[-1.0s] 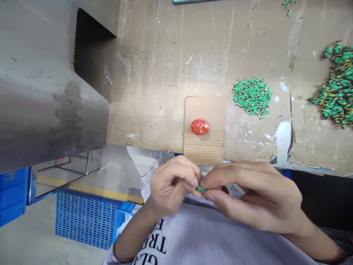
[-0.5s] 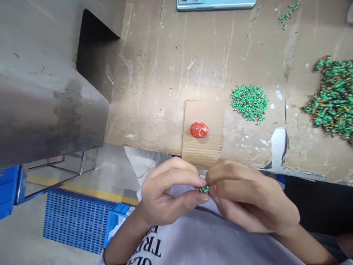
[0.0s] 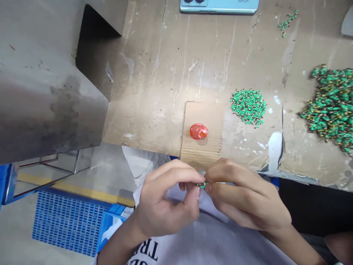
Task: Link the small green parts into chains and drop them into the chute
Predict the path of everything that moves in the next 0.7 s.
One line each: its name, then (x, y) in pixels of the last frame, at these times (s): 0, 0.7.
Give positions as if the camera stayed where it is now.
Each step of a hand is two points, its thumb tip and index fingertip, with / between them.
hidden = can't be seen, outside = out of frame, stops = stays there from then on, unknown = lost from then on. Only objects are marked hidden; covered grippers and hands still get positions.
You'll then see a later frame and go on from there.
left hand: (196, 186)/(206, 186) (193, 185)/(195, 192)

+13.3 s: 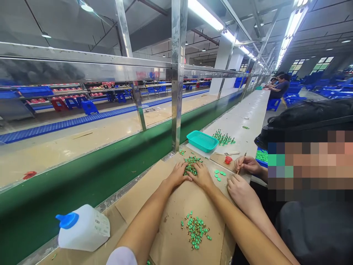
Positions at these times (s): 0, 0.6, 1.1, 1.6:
handful of green and gold parts: (191, 167) (189, 164) (190, 160) (185, 163)
left hand: (192, 173)/(190, 165) (188, 161)/(187, 159) (182, 153)/(184, 153) (176, 156)/(182, 155)
right hand: (187, 171)/(189, 166) (185, 165)/(188, 163) (193, 163)/(192, 161) (216, 172)/(218, 166)

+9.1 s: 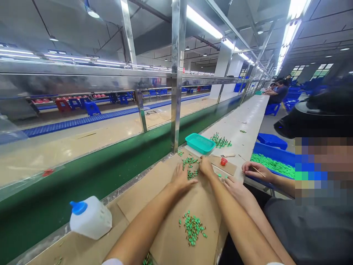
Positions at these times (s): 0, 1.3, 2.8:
handful of green and gold parts: (191, 167) (182, 167) (201, 158)
left hand: (197, 178)/(190, 164) (184, 165)/(183, 163) (200, 176)/(197, 168)
right hand: (198, 161)/(200, 157) (178, 170)/(177, 162) (200, 148)/(197, 150)

